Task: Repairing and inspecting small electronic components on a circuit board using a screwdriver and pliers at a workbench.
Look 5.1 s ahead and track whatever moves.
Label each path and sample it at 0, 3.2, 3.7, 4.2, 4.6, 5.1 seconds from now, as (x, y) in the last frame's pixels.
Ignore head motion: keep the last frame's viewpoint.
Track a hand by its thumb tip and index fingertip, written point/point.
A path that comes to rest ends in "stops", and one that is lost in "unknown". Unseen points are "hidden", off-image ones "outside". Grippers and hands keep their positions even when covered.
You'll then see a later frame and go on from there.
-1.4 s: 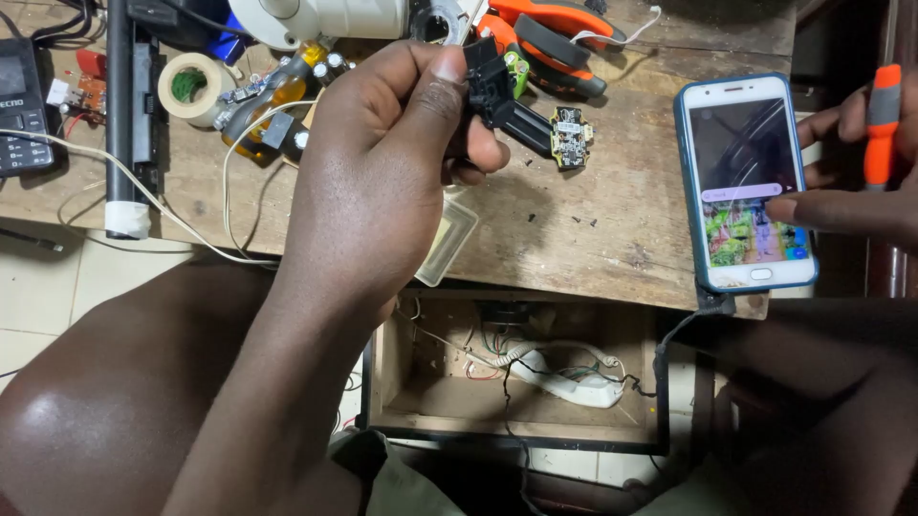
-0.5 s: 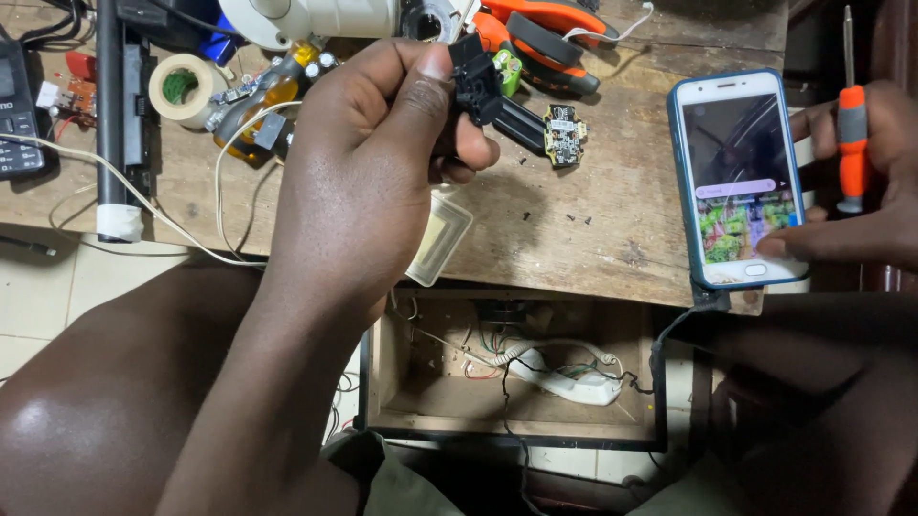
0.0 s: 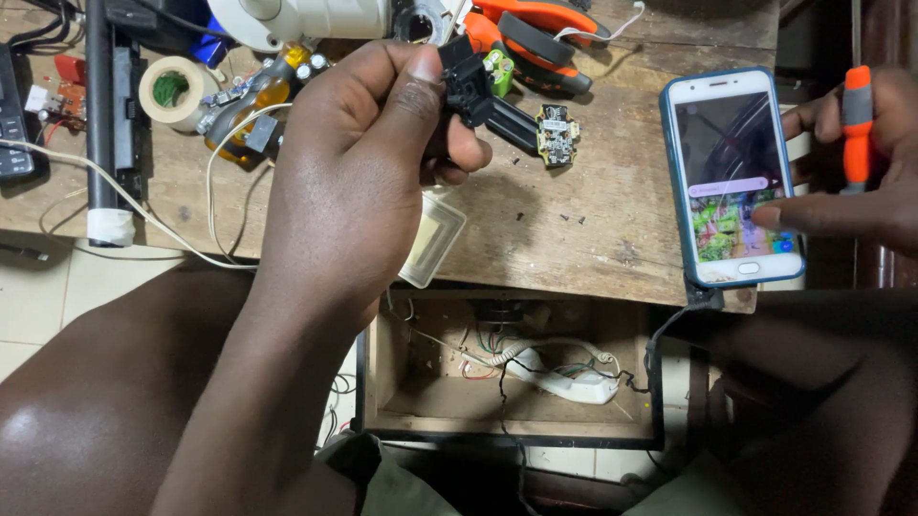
orange and grey screwdriver: (858, 97) hidden hidden (914, 62) (822, 71) (906, 54)
black camera lens holder with wire: (465, 79) (490, 91) (482, 82) (469, 73) stops
left hand: (428, 56)/(474, 96) (485, 111)/(485, 69) (469, 86)/(466, 60) (444, 59)/(462, 71) stops

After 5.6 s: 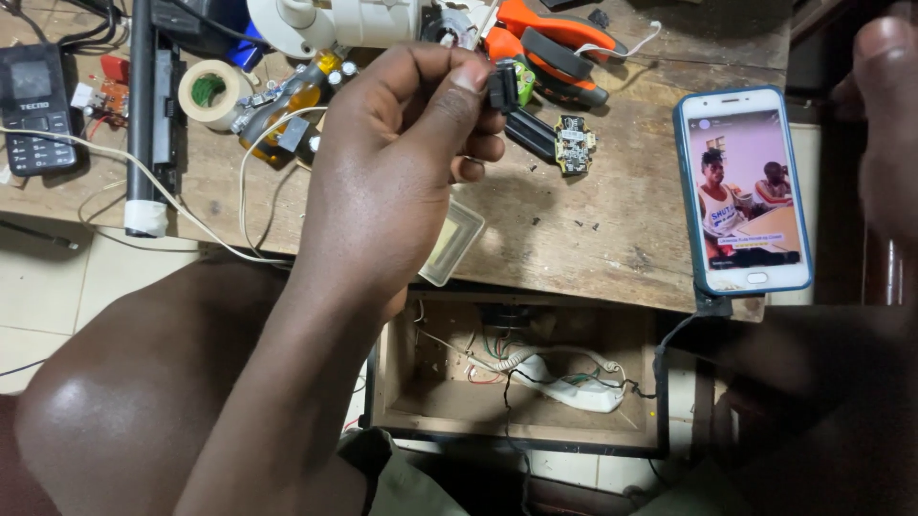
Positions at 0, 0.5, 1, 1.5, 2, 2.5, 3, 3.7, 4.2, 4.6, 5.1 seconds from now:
orange and grey screwdriver: (769, 131) (573, 203) (626, 167) (656, 154) (715, 126) (756, 112) (745, 125) (747, 102) (753, 113) (706, 160) (544, 204)
black camera lens holder with wire: (502, 87) (502, 88) (491, 90) (521, 89) (507, 94) (561, 162) (533, 152) (538, 149) (546, 128) (502, 114) (395, 54)
left hand: (476, 71)/(494, 83) (482, 74)/(470, 78) (468, 43)/(512, 52) (503, 68)/(536, 63) (551, 104)/(527, 73) (578, 193)/(573, 138) (555, 175)/(540, 135) (557, 179)/(546, 135) (559, 156)/(559, 102) (527, 144)/(520, 92) (423, 76)/(420, 35)
right hand: (880, 36)/(845, 100) (550, 226)/(562, 196) (614, 180)/(641, 148) (651, 159)/(671, 129) (676, 145)/(689, 146) (601, 166)/(691, 187) (602, 170)/(689, 204) (622, 185)/(693, 182) (611, 171)/(698, 203) (595, 191)/(663, 229) (552, 234)/(558, 195)

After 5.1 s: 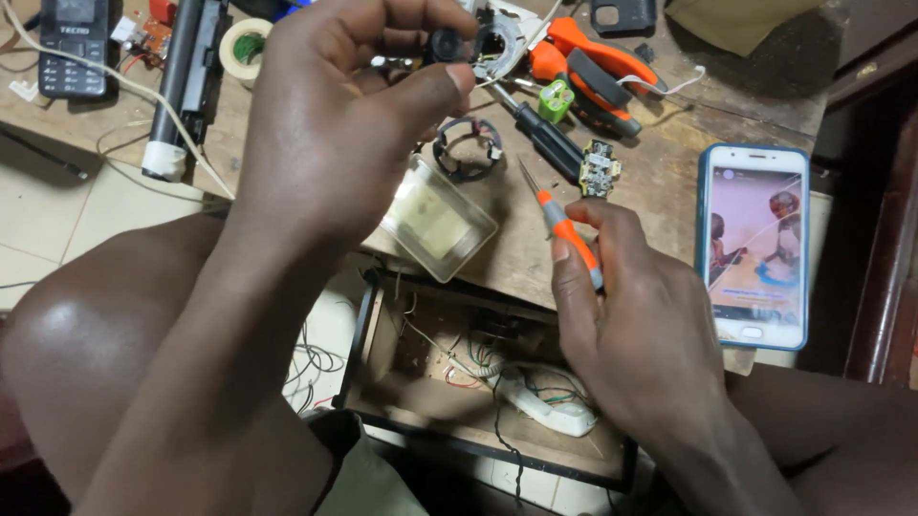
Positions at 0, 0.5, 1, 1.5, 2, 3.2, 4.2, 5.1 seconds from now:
orange and grey screwdriver: (558, 221) (506, 209) stops
black camera lens holder with wire: (448, 47) (457, 84) (483, 117) (587, 187) (734, 158) (751, 133) (620, 66) (599, 93)
small square circuit board: (598, 169) (598, 169) (598, 169) (598, 169) (598, 169) (582, 30) (526, 41) (563, 67)
left hand: (470, 74)/(476, 34) (469, 108)/(487, 77) (500, 137)/(491, 103) (577, 221)/(602, 167) (505, 124)/(507, 123) (571, 58)/(603, 5) (518, 81)/(520, 3) (573, 127)/(556, 23)
right hand: (561, 251)/(573, 215) (517, 269)/(552, 253) (585, 244)/(587, 224) (598, 218)/(600, 177) (774, 151)/(774, 145) (790, 135)/(757, 126) (652, 50)/(641, 58) (631, 78)/(631, 62)

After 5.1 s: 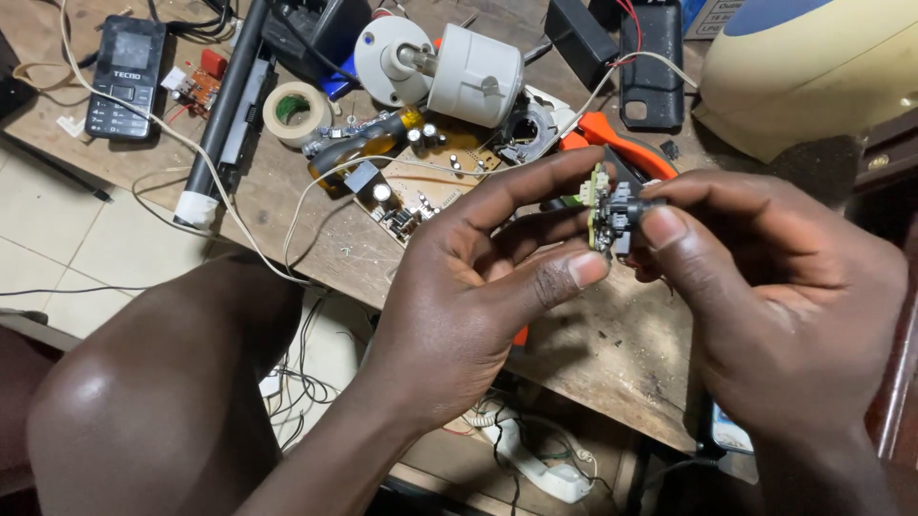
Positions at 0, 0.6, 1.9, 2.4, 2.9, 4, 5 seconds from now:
black camera lens holder with wire: (625, 215) (624, 218) (621, 226) (623, 230) (613, 230) (611, 227) (643, 245)
small square circuit board: (597, 209) (600, 215) (601, 221) (604, 221) (598, 221) (594, 225) (615, 251)
left hand: (603, 268)/(591, 158) (606, 267)/(604, 162) (615, 272)/(607, 174) (613, 261)/(611, 175) (608, 266)/(610, 165) (573, 214)/(615, 181) (608, 245)/(635, 201)
right hand: (658, 208)/(659, 192) (648, 220)/(658, 197) (641, 228)/(647, 201) (640, 246)/(651, 211) (628, 248)/(636, 211) (633, 250)/(637, 195) (857, 287)/(865, 186)

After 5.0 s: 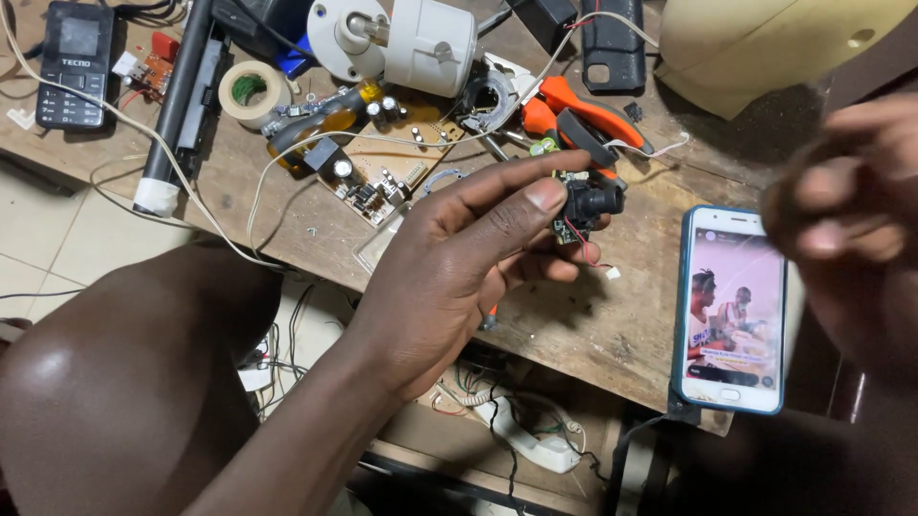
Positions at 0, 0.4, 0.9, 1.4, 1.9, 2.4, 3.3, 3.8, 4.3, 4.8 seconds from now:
black camera lens holder with wire: (595, 199) (605, 206) (637, 241) (639, 234) (617, 247) (616, 248) (634, 228) stops
small square circuit board: (568, 208) (577, 213) (605, 214) (587, 229) (594, 238) (596, 241) (617, 208) (617, 207) (617, 210) (629, 208)
left hand: (557, 199)/(588, 158) (568, 208)/(596, 162) (609, 261)/(617, 179) (565, 196)/(621, 189) (580, 211)/(626, 199) (588, 215)/(629, 204) (604, 245)/(614, 181) (603, 242)/(618, 179) (601, 244)/(615, 181) (595, 243)/(618, 197)
right hand: (818, 236)/(824, 135) (813, 175)/(786, 161) (648, 254)/(661, 221) (661, 247)/(674, 225) (632, 266)/(657, 231) (626, 257)/(651, 233) (627, 246)/(669, 224) (623, 245)/(669, 228) (626, 243)/(666, 232) (630, 247)/(660, 251)

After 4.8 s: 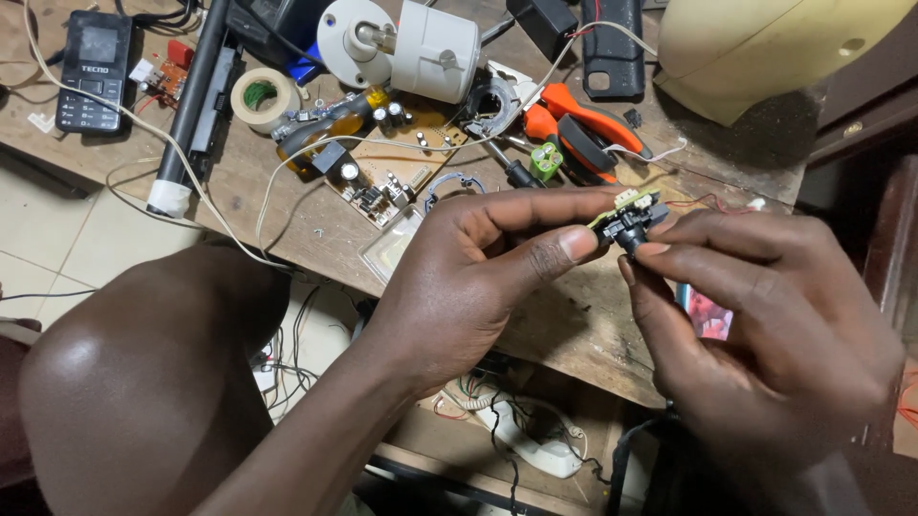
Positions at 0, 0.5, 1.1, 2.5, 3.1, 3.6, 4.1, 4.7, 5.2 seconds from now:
black camera lens holder with wire: (631, 229) (628, 231) (606, 228) (565, 229) (542, 195) (516, 188) hidden hidden hidden
small square circuit board: (624, 209) (627, 211) (596, 211) (580, 213) (565, 188) (533, 187) (500, 175) (462, 157) (436, 140)
left hand: (591, 242)/(613, 198) (590, 235)/(613, 202) (592, 240)/(592, 204) (553, 238)/(568, 189) (525, 219)/(539, 174) (509, 193)/(522, 154) (477, 167)/(489, 150) (466, 172)/(442, 120) (435, 152)/(416, 100)
right hand: (625, 247)/(654, 250) (616, 252)/(640, 250) (609, 256)/(639, 236) (592, 227)/(589, 210) (546, 215)/(563, 190) (525, 234)/(545, 164) (650, 185)/(632, 168) (528, 285)/(529, 264) (472, 314)/(491, 252)

